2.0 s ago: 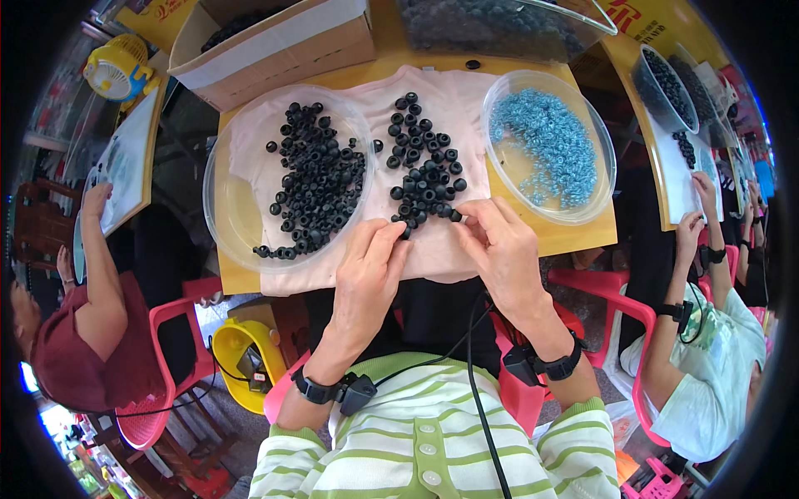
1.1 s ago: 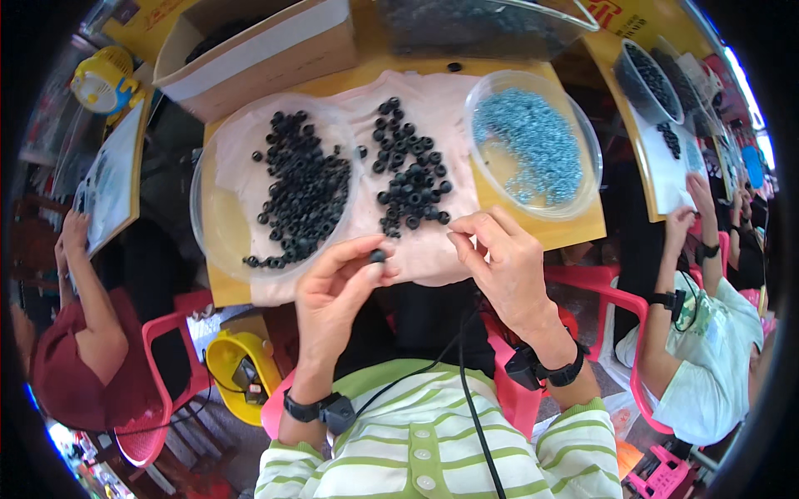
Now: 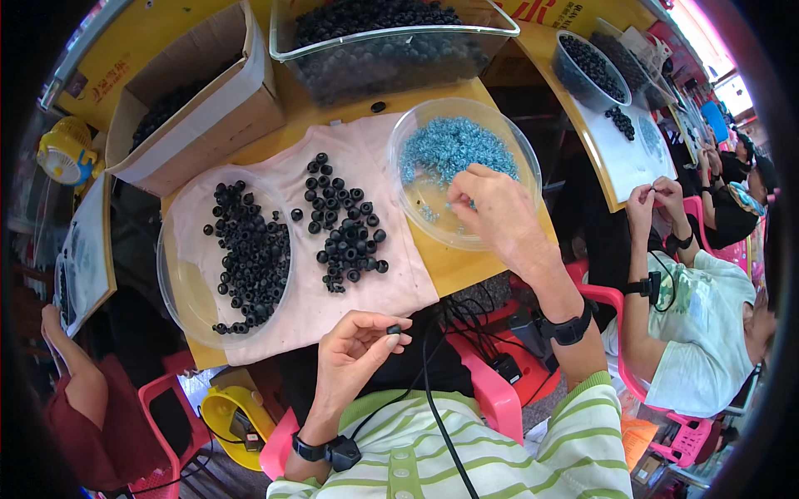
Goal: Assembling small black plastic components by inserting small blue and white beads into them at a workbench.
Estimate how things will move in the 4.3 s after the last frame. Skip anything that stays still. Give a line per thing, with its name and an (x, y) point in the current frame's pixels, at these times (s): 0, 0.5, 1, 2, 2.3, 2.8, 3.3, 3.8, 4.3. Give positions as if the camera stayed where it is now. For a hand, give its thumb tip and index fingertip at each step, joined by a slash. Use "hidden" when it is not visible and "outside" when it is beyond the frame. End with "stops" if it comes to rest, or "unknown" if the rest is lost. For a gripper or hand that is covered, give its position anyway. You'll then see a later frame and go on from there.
round black plastic housing: (393, 329) (399, 333) (383, 310) hidden hidden hidden hidden (356, 327) (370, 334)
small silvery blue spring: hidden hidden hidden (381, 298) (378, 302) (388, 295) (397, 288) (372, 328) (371, 339)
left hand: (392, 338)/(391, 321) (395, 340)/(399, 321) (373, 317)/(376, 297) (376, 308)/(371, 290) (373, 309)/(372, 296) (373, 307)/(370, 300) (345, 312)/(348, 285) (340, 337)/(348, 313) (368, 346)/(363, 322)
right hand: (458, 204)/(459, 200) (440, 198)/(443, 192) (463, 203)/(464, 197) (389, 294)/(389, 286) (387, 296)/(384, 293) (397, 299)/(395, 296) (410, 289)/(413, 283) (385, 332)/(387, 325) (389, 341)/(386, 338)

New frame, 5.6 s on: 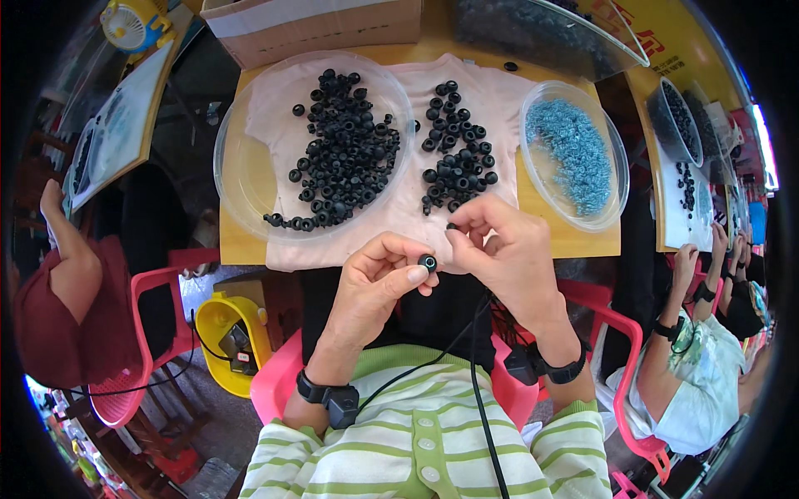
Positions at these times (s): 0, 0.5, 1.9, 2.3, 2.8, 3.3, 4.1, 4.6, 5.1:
round black plastic housing: (427, 262) (462, 257) (485, 190) hidden hidden hidden hidden hidden hidden
small silvery blue spring: (429, 262) (464, 259) hidden hidden hidden hidden hidden hidden hidden
small black plastic plunger: (451, 227) (482, 250) hidden hidden hidden hidden hidden hidden hidden
round black plastic housing: hidden hidden hidden (431, 181) (420, 173) (441, 232) (446, 242) (450, 248) (452, 253)
small black plastic plunger: hidden hidden hidden hidden hidden hidden hidden (462, 254) (478, 242)
left hand: (419, 270)/(422, 251) (453, 268)/(453, 248) (453, 229)/(454, 213) (419, 191)/(419, 178) (407, 188)/(412, 172) (440, 246)/(439, 215) (440, 247)/(438, 234) (447, 255)/(446, 240) (448, 260)/(448, 245)
right hand: (456, 235)/(461, 221) (494, 255)/(488, 244) (492, 210)/(504, 185) (576, 9)/(589, 3) (483, 238)/(487, 229) (459, 238)/(462, 228) (464, 253)/(474, 247) (468, 262)/(475, 259) (466, 261)/(471, 255)

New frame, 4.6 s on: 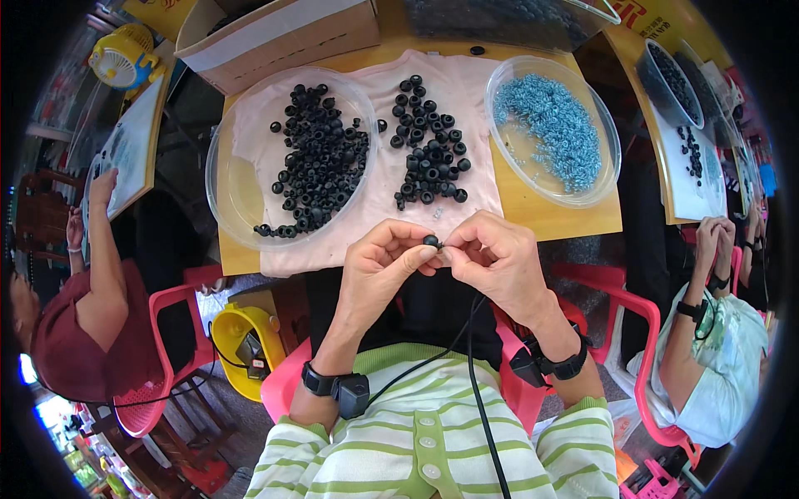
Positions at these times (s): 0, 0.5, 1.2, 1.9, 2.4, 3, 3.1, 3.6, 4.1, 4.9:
small silvery blue spring: (436, 213) (436, 213) (436, 213) (437, 238) (438, 256) (439, 255) (434, 252) (440, 254) (452, 264) hidden
round black plastic housing: (431, 241) (433, 246) (435, 246) (405, 248) (432, 260) (434, 255) (430, 252) (436, 254) (449, 265) (451, 265)
small black plastic plunger: (441, 246) (457, 233) (478, 216) hidden hidden (472, 213) (472, 213) (471, 215) (458, 264) hidden
left hand: (428, 248)/(427, 234) (429, 253)/(429, 239) (433, 259)/(429, 241) (403, 258)/(397, 242) (424, 269)/(424, 250) (424, 257)/(427, 247) (421, 259)/(423, 243) (427, 260)/(431, 244) (437, 274)/(443, 256) (439, 273)/(442, 260)
right hand: (449, 254)/(456, 249) (445, 252)/(452, 247) (481, 226)/(486, 215) (455, 232)/(447, 216) (449, 260)/(442, 249) (474, 258)/(467, 234) (498, 217)/(495, 206) (480, 224)/(481, 214) (470, 267)/(467, 256) (462, 275)/(462, 256)

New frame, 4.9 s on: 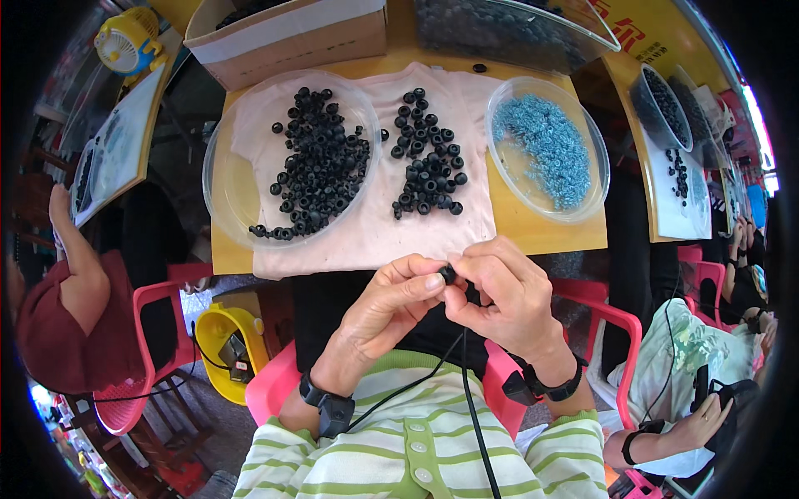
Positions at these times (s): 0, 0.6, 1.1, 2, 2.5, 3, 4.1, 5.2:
round black plastic housing: (446, 274) (461, 165) hidden hidden hidden hidden hidden hidden
round black plastic housing: hidden hidden hidden (424, 232) (426, 242) (432, 243) (435, 263) (409, 259)
small silvery blue spring: hidden hidden hidden hidden (523, 162) (451, 242) hidden (413, 259)
left hand: (433, 281)/(436, 269) (402, 237)/(408, 224) (406, 229)/(409, 217) (418, 245)/(417, 230) (413, 246)/(419, 225) (420, 250)/(428, 225) (430, 276)/(435, 250) (403, 266)/(406, 251)
right hand: (455, 284)/(458, 266) (475, 169)/(481, 146) (546, 8)/(555, 4) (510, 171)/(509, 165) (530, 171)/(533, 162) (463, 256)/(461, 240) (452, 270)/(447, 255) (424, 243)/(410, 218)

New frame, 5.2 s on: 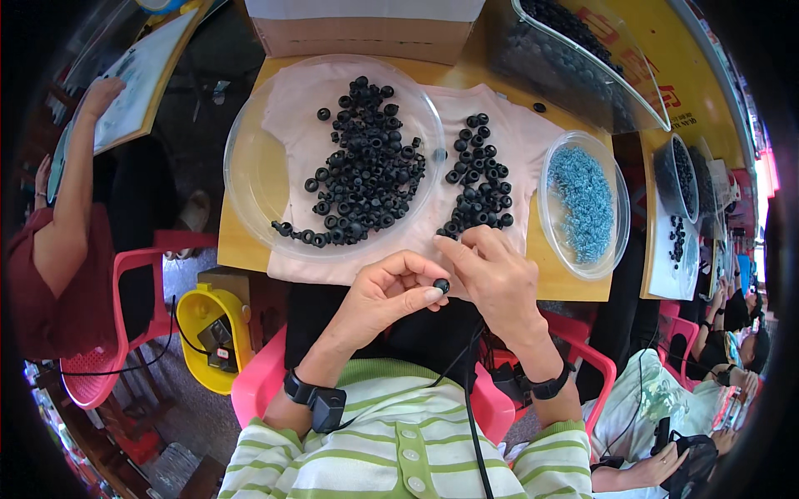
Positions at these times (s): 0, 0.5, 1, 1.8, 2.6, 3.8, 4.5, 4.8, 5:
round black plastic housing: (441, 286) (436, 282) (433, 280) (451, 293) (458, 298) (477, 285) (479, 292) (484, 283) (483, 281)
small black plastic plunger: hidden hidden (459, 267) (450, 268) (472, 297) hidden hidden (492, 280) (490, 275)
left hand: (433, 291)/(438, 277) (429, 290)/(434, 277) (426, 285)/(432, 270) (436, 296)/(448, 282) (450, 306)/(450, 290) (465, 292)/(466, 278) (472, 302)/(478, 293) (474, 294)/(478, 284) (475, 288)/(475, 277)
right hand: (454, 270)/(450, 245) (468, 272)/(466, 258) (465, 278)/(471, 266) (462, 280)/(463, 264) (477, 306)/(482, 292) (486, 305)/(493, 278) (480, 303)/(503, 303) (483, 293)/(500, 282) (492, 293)/(510, 256)

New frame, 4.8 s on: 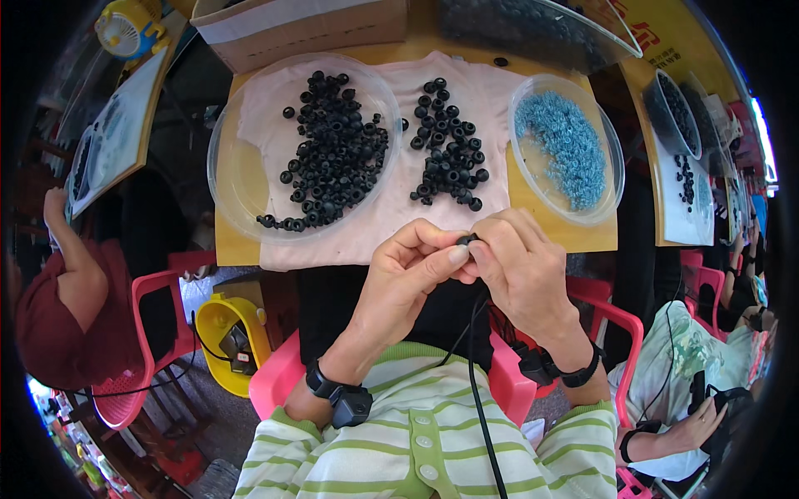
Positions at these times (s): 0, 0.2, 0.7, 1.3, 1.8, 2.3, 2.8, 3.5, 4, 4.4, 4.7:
round black plastic housing: (463, 242) (460, 239) (463, 258) (548, 112) hidden hidden hidden hidden hidden hidden hidden
round black plastic housing: hidden hidden hidden hidden hidden (431, 199) (448, 259) (445, 257) (434, 254) (426, 252) (423, 254)
small silvery blue spring: hidden hidden hidden hidden hidden hidden hidden (452, 261) (438, 255) (428, 252) (426, 254)
left hand: (454, 254)/(457, 244) (452, 247)/(453, 237) (457, 260)/(464, 262) (446, 217)/(450, 190) (440, 194)/(451, 172) (425, 215)/(427, 190) (442, 269)/(442, 244) (436, 268)/(438, 243) (418, 260)/(422, 242) stops
right hand: (466, 253)/(479, 238) (475, 251)/(482, 208) (468, 268)/(483, 261) (532, 130)/(543, 114) (566, 4)/(578, 4) (565, 190)/(566, 182) (549, 188)/(548, 177) (463, 270)/(469, 259) (440, 268)/(433, 247) (431, 209)/(428, 197) (439, 215)/(440, 210)

